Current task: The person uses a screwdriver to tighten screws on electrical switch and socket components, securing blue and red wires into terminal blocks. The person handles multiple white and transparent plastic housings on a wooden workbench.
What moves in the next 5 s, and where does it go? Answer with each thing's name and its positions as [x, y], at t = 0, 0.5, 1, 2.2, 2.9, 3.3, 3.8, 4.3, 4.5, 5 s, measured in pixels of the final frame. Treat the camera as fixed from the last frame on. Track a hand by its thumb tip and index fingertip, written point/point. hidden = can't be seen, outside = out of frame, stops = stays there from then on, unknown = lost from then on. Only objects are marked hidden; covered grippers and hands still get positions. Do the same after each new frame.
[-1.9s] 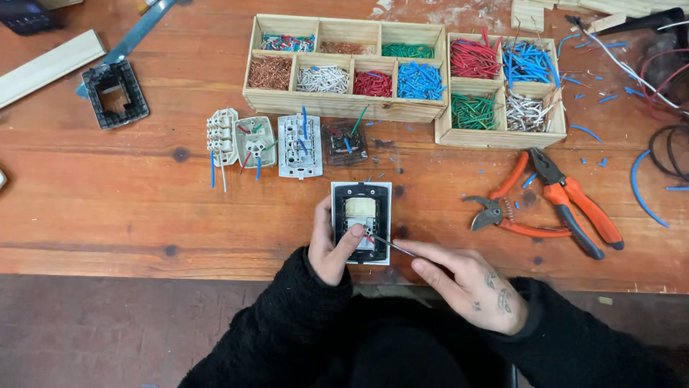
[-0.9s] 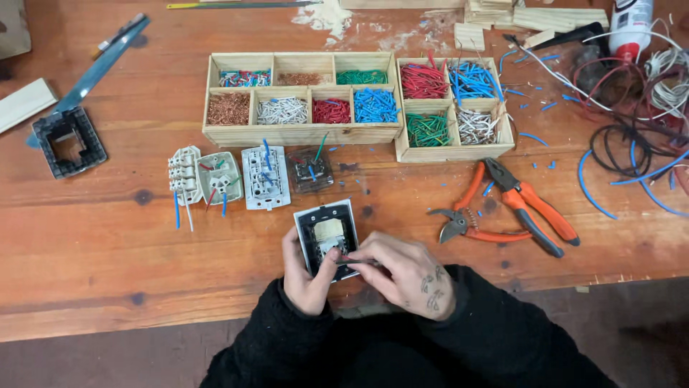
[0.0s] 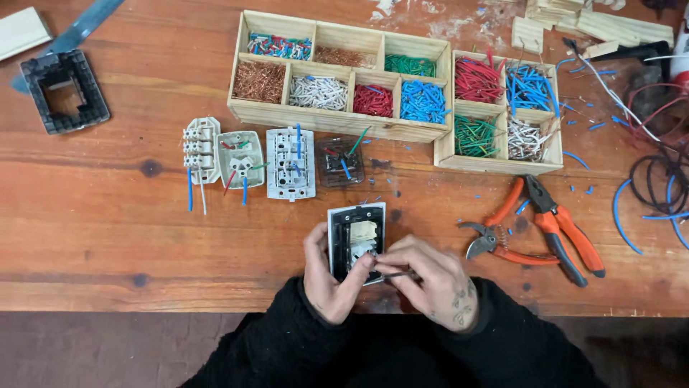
white wall socket with black back frame: [356, 242] [357, 245] [364, 241] [385, 261] [375, 259] [396, 221] [403, 177] stops
orange-handled screwdriver: [401, 275] [544, 158] [559, 146] hidden [440, 299] [464, 242] [443, 213] [483, 253] [483, 249] [488, 249]
transparent socket housing with wires: [340, 161] [340, 161] [340, 161] [340, 161] [340, 161] [340, 161] [340, 161] [340, 161] [336, 163] [349, 239]
short green wire: [358, 141] [358, 141] [358, 141] [358, 141] [358, 141] [358, 141] [358, 141] [358, 141] [355, 144] [369, 233]
left hand: [368, 259]/[334, 226] [362, 259]/[329, 223] [369, 265]/[339, 219] [363, 276]/[351, 225] [355, 252]/[353, 248] [354, 247]/[346, 225] [359, 253]/[354, 241] [363, 242]/[360, 225] [365, 221]/[355, 205] [365, 292]/[359, 278]
right hand: [383, 270]/[377, 259] [505, 154]/[509, 147] [526, 148]/[517, 137] [428, 285]/[425, 276] [404, 294]/[404, 251] [440, 245]/[433, 233] [422, 222]/[426, 189] [458, 258]/[449, 237] [462, 252]/[449, 240] [467, 254]/[462, 235]

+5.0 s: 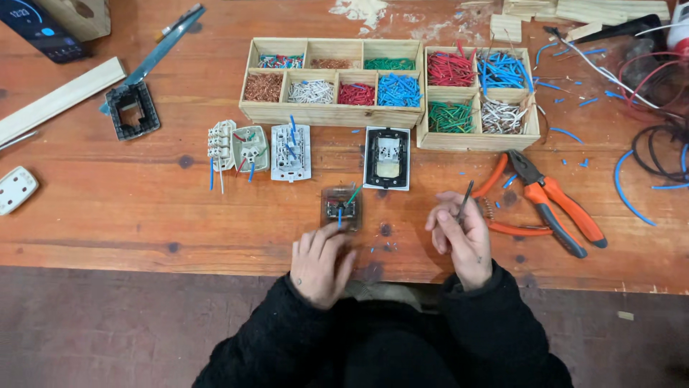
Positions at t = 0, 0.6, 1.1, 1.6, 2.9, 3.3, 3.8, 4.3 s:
orange-handled screwdriver: [463, 207] [465, 205] [402, 254] [386, 260] [389, 246] [384, 248] [378, 235] [386, 246]
transparent socket housing with wires: [341, 208] [339, 216] stops
short green wire: [353, 196] [353, 210] [338, 229] [355, 238] [344, 223] [350, 231] [348, 223] [346, 223]
left hand: [354, 252]/[347, 238] [355, 231]/[326, 199] [352, 239]/[339, 197] [355, 242]/[341, 202] [353, 230]/[334, 193] stops
right hand: [444, 213]/[439, 197] [458, 213]/[465, 173] [407, 265]/[400, 243] [391, 266]/[376, 247] [380, 255]/[369, 236] [388, 253]/[372, 242] [384, 237]/[365, 233] [379, 255]/[367, 235]

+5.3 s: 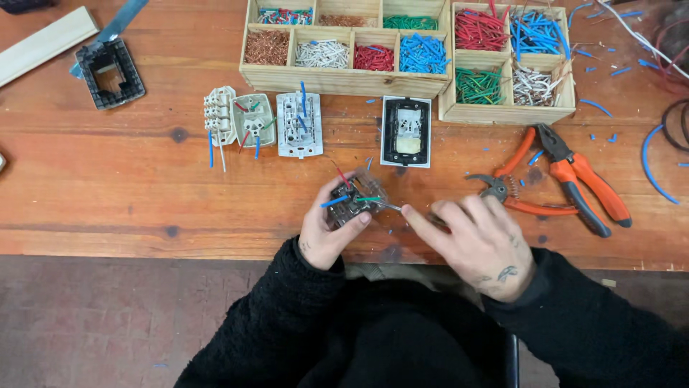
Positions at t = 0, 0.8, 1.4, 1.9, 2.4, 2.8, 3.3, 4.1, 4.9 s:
orange-handled screwdriver: [415, 213] [417, 226] [439, 229] [424, 228] [417, 229] [403, 224] [407, 219] [421, 225] [409, 224]
short green wire: [367, 199] [375, 210] [367, 203] [375, 216] [376, 215] [369, 209] [362, 204] [367, 207] [356, 199]
left hand: [369, 216]/[351, 173] [380, 219]/[360, 173] [371, 216]/[353, 172] [380, 222]/[359, 174] [384, 224]/[364, 177] [380, 220]/[360, 175] [371, 216]/[352, 172] [376, 218]/[356, 173] [368, 215]/[349, 173]
right hand: [431, 219]/[409, 210] [408, 230]/[396, 220] [430, 242]/[425, 217] [424, 234]/[407, 215] [421, 221]/[401, 221] [410, 240]/[399, 223] [422, 231]/[413, 217] [426, 236]/[422, 215] [421, 236]/[417, 222]

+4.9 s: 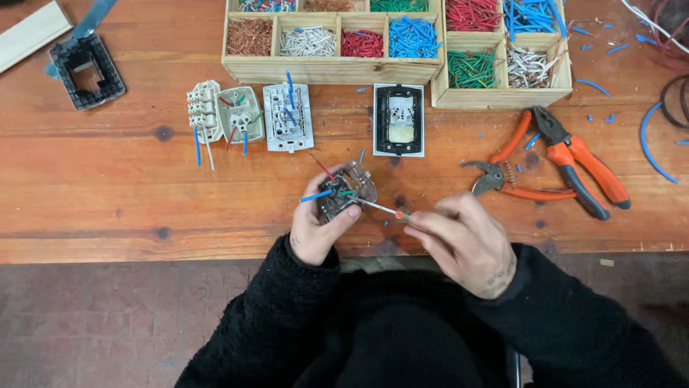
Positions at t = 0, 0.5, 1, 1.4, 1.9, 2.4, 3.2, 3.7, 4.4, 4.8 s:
orange-handled screwdriver: [402, 217] [402, 194] [403, 188] [404, 186] [406, 190] [465, 188] [433, 217] [590, 149] [505, 161] [400, 204]
short green wire: [348, 193] [346, 191] [353, 192] [349, 190] [351, 192] [368, 192] [388, 211] [527, 133] hidden hidden
left hand: [361, 209]/[340, 166] [355, 202]/[331, 161] [365, 198]/[340, 157] [362, 195]/[337, 155] [365, 200]/[340, 159] [364, 202]/[333, 158] [362, 207]/[347, 168] [367, 208]/[342, 168] [357, 204]/[330, 160] [376, 216]/[346, 192]
right hand: [415, 229]/[410, 215] [428, 201]/[428, 190] [429, 194]/[439, 191] [425, 190]/[437, 189] [430, 196]/[444, 193] [443, 192]/[436, 177] [410, 211]/[405, 209] [551, 134]/[548, 131] [474, 165]/[464, 136] [373, 207]/[367, 181]

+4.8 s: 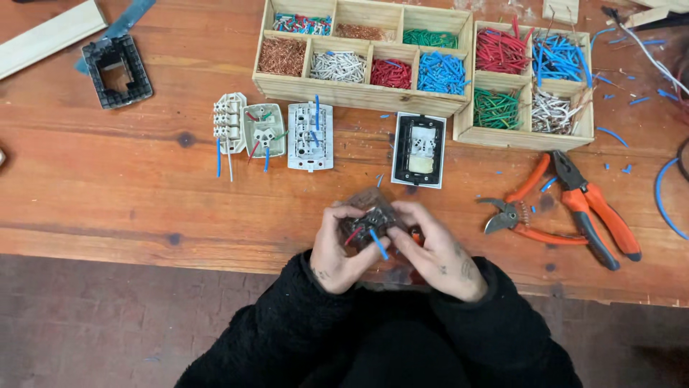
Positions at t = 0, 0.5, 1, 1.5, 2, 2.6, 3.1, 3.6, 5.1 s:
orange-handled screwdriver: [416, 236] [427, 219] [470, 232] [448, 266] [431, 263] [421, 255] [413, 245] [422, 261] [440, 257]
transparent socket housing with wires: [368, 220] [390, 239] [369, 225] [366, 225] [368, 224] [366, 219] stops
left hand: [390, 244]/[362, 217] [399, 274]/[387, 214] [380, 255]/[341, 198] [387, 257]/[365, 202] [389, 254]/[359, 202] [381, 242]/[361, 193] [380, 236]/[358, 190] [378, 241]/[356, 193] [377, 242]/[356, 191]
right hand: [388, 236]/[384, 209] [404, 220]/[387, 203] [446, 235]/[458, 216] [474, 282]/[483, 270] [440, 274]/[427, 250] [422, 265]/[409, 244] [425, 259]/[402, 239] [419, 271]/[414, 250] [456, 267]/[434, 249]

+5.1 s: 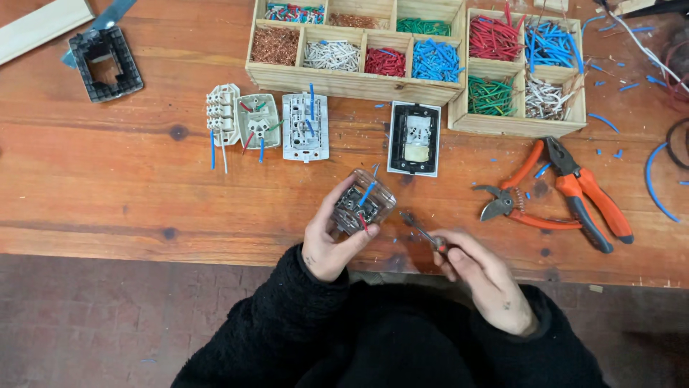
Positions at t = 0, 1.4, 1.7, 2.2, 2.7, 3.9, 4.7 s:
orange-handled screwdriver: [438, 244] [419, 228] [436, 253] [420, 253] [425, 237] [433, 230] [431, 230]
right hand: [454, 253]/[432, 237] [438, 234]/[411, 221] [431, 267]/[435, 237] [428, 266]/[417, 243] [426, 250]/[432, 229] [454, 245]/[451, 235] [452, 248]/[458, 242]

